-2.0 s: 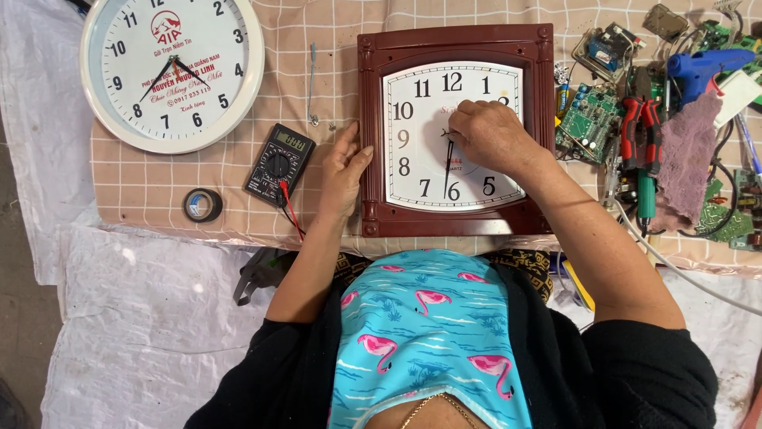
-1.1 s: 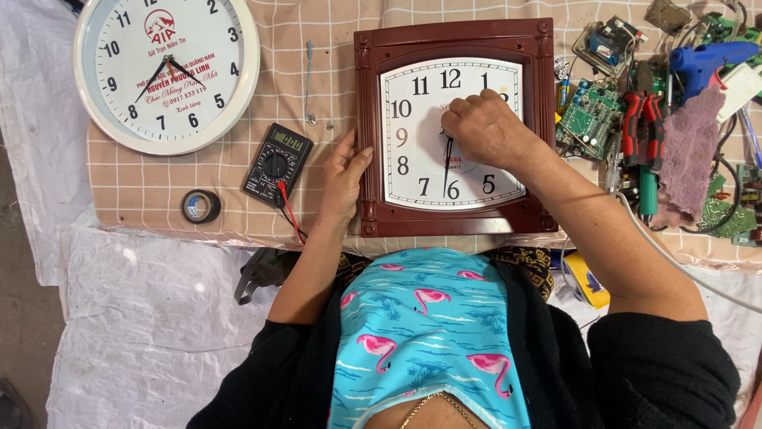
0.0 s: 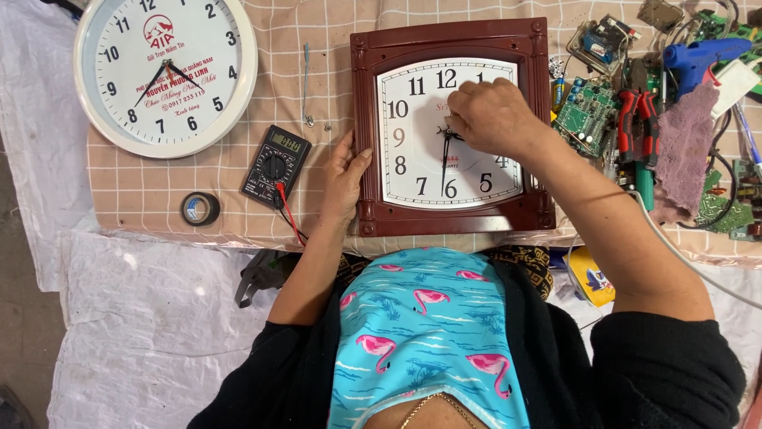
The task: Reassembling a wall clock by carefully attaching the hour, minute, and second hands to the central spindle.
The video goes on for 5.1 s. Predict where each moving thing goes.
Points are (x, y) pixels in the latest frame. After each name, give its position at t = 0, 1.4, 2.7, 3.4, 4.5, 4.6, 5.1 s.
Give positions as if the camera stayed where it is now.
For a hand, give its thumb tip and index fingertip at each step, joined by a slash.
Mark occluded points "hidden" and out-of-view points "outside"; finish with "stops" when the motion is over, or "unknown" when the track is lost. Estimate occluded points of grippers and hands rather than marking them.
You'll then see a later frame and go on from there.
short black hour hand: (457, 137) hidden (459, 151) stops
left hand: (370, 158)/(354, 130) (371, 157)/(353, 133) (457, 212)/(468, 175) (480, 213)/(466, 172) stops

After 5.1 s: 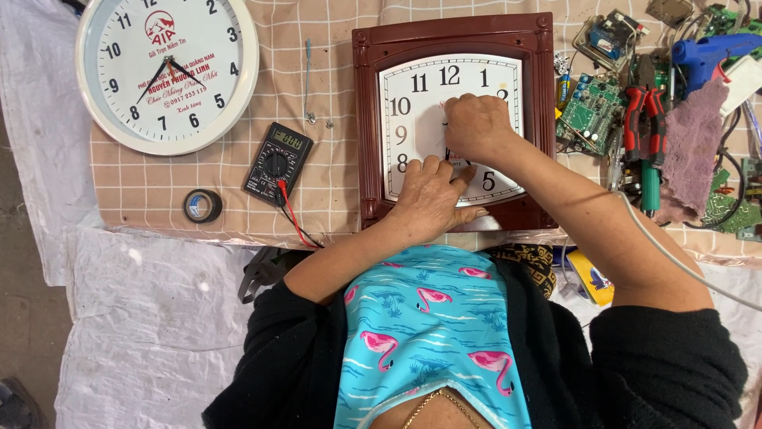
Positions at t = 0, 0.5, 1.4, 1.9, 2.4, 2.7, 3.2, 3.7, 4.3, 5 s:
left hand: (482, 213)/(469, 170) (482, 212)/(470, 169) (481, 214)/(464, 177) (481, 213)/(457, 186) (481, 212)/(458, 186) (480, 213)/(458, 184) (479, 208)/(468, 166) (479, 212)/(467, 172) (481, 214)/(464, 178) (479, 211)/(467, 167)

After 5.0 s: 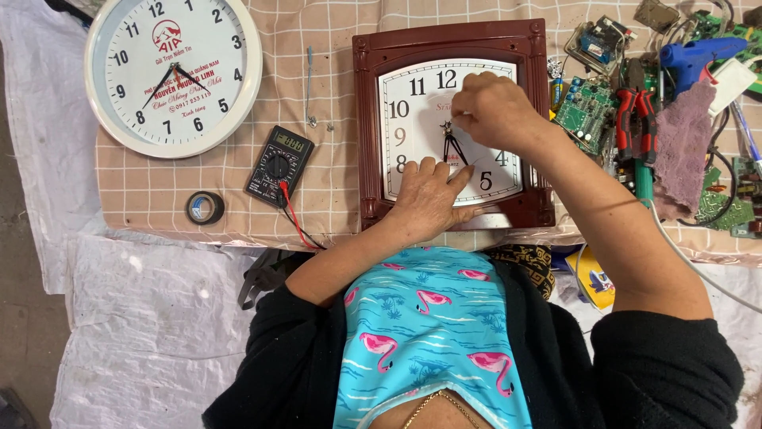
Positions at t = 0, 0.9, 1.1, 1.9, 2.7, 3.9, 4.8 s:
left hand: (479, 209)/(467, 166) (482, 214)/(469, 170) (482, 214)/(469, 170) (481, 213)/(457, 185) (482, 213)/(469, 168) (482, 214)/(463, 180) (482, 209)/(467, 166)

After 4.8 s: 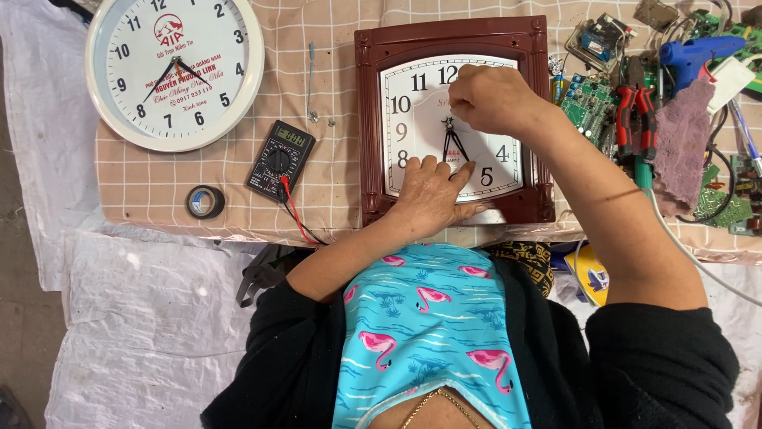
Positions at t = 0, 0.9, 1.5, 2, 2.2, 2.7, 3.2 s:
right hand: (464, 103)/(464, 108) (453, 117)/(458, 122) (454, 116)/(463, 122) (459, 120)/(462, 127) (466, 116)/(470, 118) (457, 130)/(456, 128) (452, 129)/(460, 132)

